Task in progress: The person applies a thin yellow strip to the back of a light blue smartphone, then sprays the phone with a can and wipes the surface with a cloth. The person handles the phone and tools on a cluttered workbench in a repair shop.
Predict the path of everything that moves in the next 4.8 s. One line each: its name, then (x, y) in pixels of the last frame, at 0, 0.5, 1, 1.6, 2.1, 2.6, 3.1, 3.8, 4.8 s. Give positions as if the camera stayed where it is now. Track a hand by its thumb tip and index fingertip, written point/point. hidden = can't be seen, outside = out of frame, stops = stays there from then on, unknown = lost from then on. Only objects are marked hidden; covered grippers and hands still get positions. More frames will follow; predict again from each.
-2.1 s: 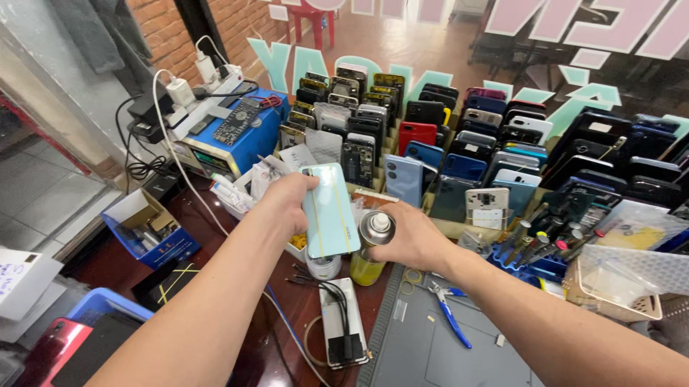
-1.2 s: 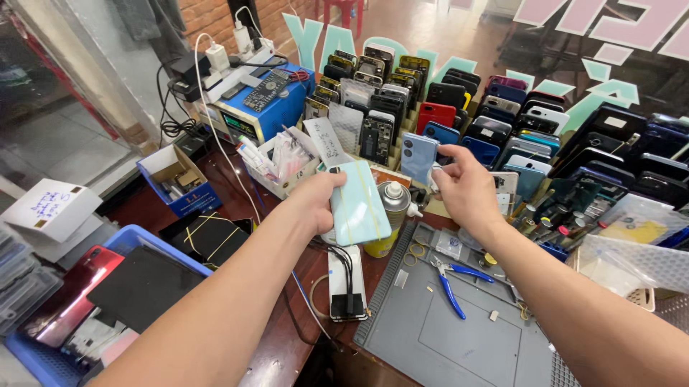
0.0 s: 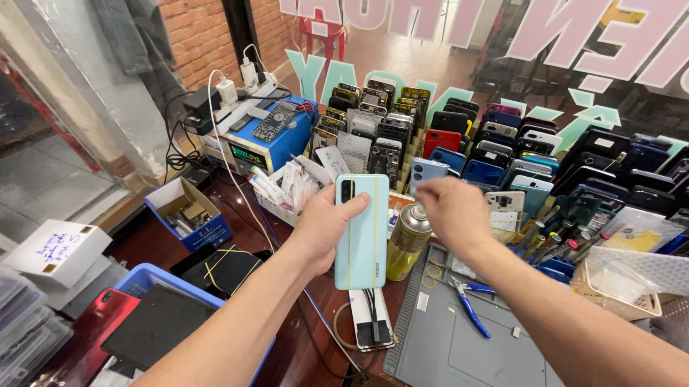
light blue smartphone: (361, 230) (364, 234) (356, 227) (329, 205) (339, 199) (327, 187) (343, 198) (340, 193) (426, 204)
small white wiping cloth: (388, 183) (363, 171) (343, 174) (351, 175) (356, 176) (363, 193) hidden hidden (460, 212)
left hand: (366, 197)/(370, 193) (368, 197)/(370, 192) (337, 165)/(355, 176) (312, 152)/(333, 161) (329, 158)/(328, 156) (312, 148)/(313, 146) (328, 158)/(334, 153) (318, 152)/(337, 152) (382, 160)/(400, 172)
right hand: (414, 190)/(416, 186) (367, 165)/(365, 163) (345, 181)/(346, 174) (330, 226)/(329, 222) (361, 179)/(364, 179) (365, 191)/(368, 193) (369, 182)/(375, 184) (356, 174)/(363, 181) (462, 206)/(454, 211)

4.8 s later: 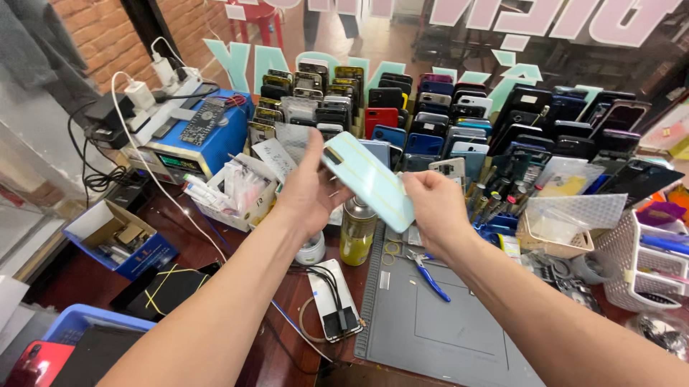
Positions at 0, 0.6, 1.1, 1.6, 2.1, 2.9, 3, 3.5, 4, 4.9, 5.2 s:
light blue smartphone: (369, 181) (480, 183) (629, 216) outside outside outside outside outside (584, 173) (473, 194) (428, 184)
yellow spray can: (357, 230) (441, 192) (637, 240) outside outside outside outside stops
small white wiping cloth: (403, 183) (509, 196) (660, 249) outside outside outside outside outside (616, 187) (500, 200) (452, 190)
left hand: (315, 144)/(339, 153) (427, 177)/(408, 145) (618, 239)/(598, 199) outside outside outside outside outside (429, 221)/(424, 226) (314, 193)/(310, 192) (264, 224)/(255, 221)
right hand: (403, 177)/(397, 183) (517, 189)/(508, 196) (675, 241)/(654, 241) outside outside outside outside outside (624, 177)/(607, 186) (503, 189)/(491, 199) (453, 181)/(444, 189)

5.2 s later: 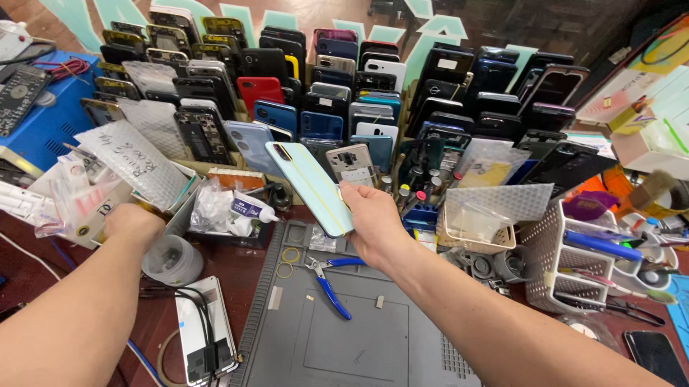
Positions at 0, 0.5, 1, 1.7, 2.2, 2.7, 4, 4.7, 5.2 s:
light blue smartphone: (311, 187) (305, 191) (350, 171) outside outside outside outside outside outside
small white wiping cloth: (341, 192) (333, 194) (379, 180) outside outside outside outside outside outside
bunch of yellow rubber bands: hidden hidden (170, 157) outside outside outside hidden hidden hidden
left hand: (153, 231)/(143, 227) (153, 210)/(141, 208) (168, 154)/(168, 156) outside (684, 245)/(681, 245) (667, 240)/(653, 239) outside outside outside
right hand: (343, 182)/(333, 192) (333, 182)/(326, 195) (382, 169)/(370, 180) outside outside outside outside outside outside

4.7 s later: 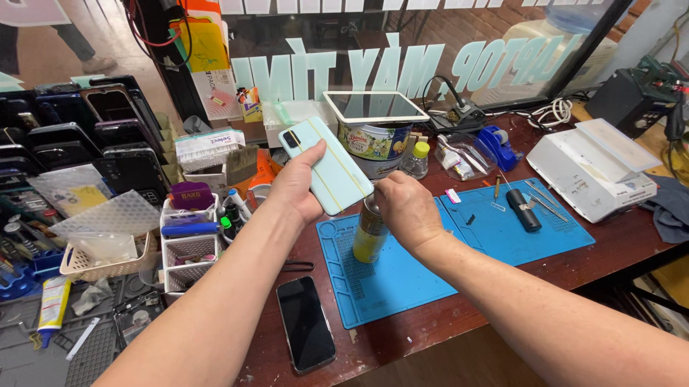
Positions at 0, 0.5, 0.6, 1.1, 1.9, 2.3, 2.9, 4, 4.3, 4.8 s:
light blue smartphone: (326, 166) (368, 161) (375, 150) (448, 142) (423, 134) (360, 121) (365, 132) (340, 154) (339, 139) (315, 117)
small white wiping cloth: (375, 187) (384, 114) (387, 109) (485, 131) hidden hidden (385, 108) (341, 95) (354, 87) hidden
left hand: (321, 141)/(336, 141) (362, 133)/(379, 133) (373, 121)/(389, 120) (448, 111)/(458, 114) (428, 106)/(438, 108) (356, 94)/(371, 95) (310, 97)/(341, 117) (347, 135)/(351, 135) (341, 113)/(345, 114) (306, 96)/(320, 95)
right hand: (377, 192)/(379, 193) (387, 104)/(382, 108) (389, 110)/(386, 114) (486, 133)/(480, 137) (467, 131)/(459, 137) (407, 124)/(401, 129) (385, 109)/(382, 111) (354, 97)/(352, 97) (357, 93)/(354, 101) (345, 111)/(346, 122)

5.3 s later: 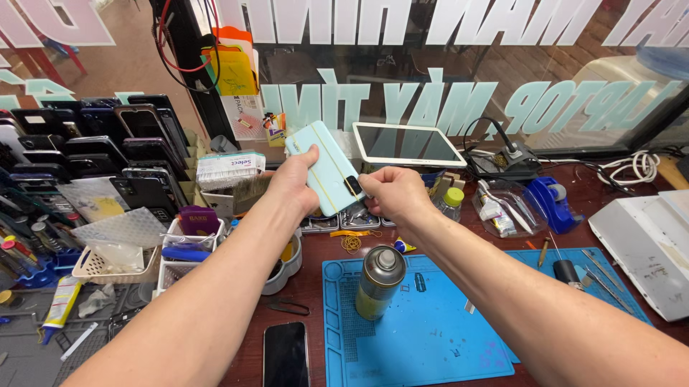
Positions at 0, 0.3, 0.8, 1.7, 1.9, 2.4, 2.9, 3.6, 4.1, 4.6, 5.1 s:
light blue smartphone: (325, 168) (338, 175) (343, 176) (363, 180) (363, 191) (358, 194) (353, 202) (335, 201) (357, 207) (433, 208) (449, 205)
yellow spray can: (378, 284) (378, 284) (378, 284) (378, 284) (378, 284) (378, 284) (378, 284) (378, 284) (400, 272) (500, 206) (532, 207)
small white wiping cloth: hidden hidden hidden (408, 153) (413, 148) (384, 167) (395, 196) (409, 231) (452, 205) (490, 181) (525, 160)
left hand: (319, 147)/(332, 146) (329, 155)/(342, 152) (342, 155)/(359, 157) (315, 158)/(342, 164) (326, 169)/(354, 174) (321, 183)/(350, 182) (325, 188)/(352, 183) (302, 192)/(324, 189) (323, 198)/(345, 196) (404, 198)/(421, 197) (423, 196)/(437, 194)
right hand: (359, 171)/(362, 180) (360, 167)/(365, 176) (368, 164)/(372, 176) (404, 154)/(404, 161) (412, 152)/(413, 155) (373, 171)/(377, 168) (373, 188)/(376, 185) (404, 227)/(396, 221) (403, 258)/(429, 231) (493, 201)/(506, 169) (528, 164)/(523, 153)

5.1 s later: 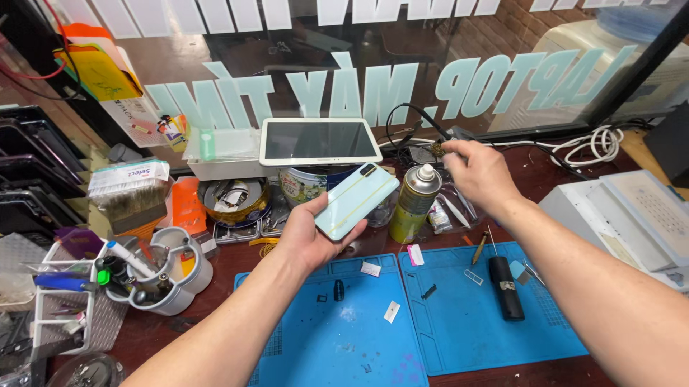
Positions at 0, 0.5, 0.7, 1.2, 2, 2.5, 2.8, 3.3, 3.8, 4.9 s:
light blue smartphone: (356, 201) (358, 197) (351, 200) (337, 197) (347, 188) (339, 194) (334, 192) (331, 190) (329, 190) (325, 184)
small white wiping cloth: (440, 149) (419, 172) (417, 175) (383, 170) (346, 171) (319, 171) (330, 165) hidden hidden (335, 171)
left hand: (324, 193)/(346, 189) (321, 185)/(347, 185) (309, 182)/(343, 185) (300, 185)/(334, 181) (308, 177)/(339, 170) (298, 176)/(331, 173) (295, 180)/(327, 175) (294, 177)/(331, 172) (293, 174)/(333, 169) (296, 183)/(319, 176)
right hand: (441, 154)/(441, 141) (419, 173)/(418, 169) (422, 174)/(421, 171) (390, 159)/(390, 155) (316, 196)/(311, 191) (312, 175)/(312, 173) (326, 173)/(326, 172) (312, 190)/(313, 185) (304, 222)/(305, 215) (331, 171)/(337, 167)

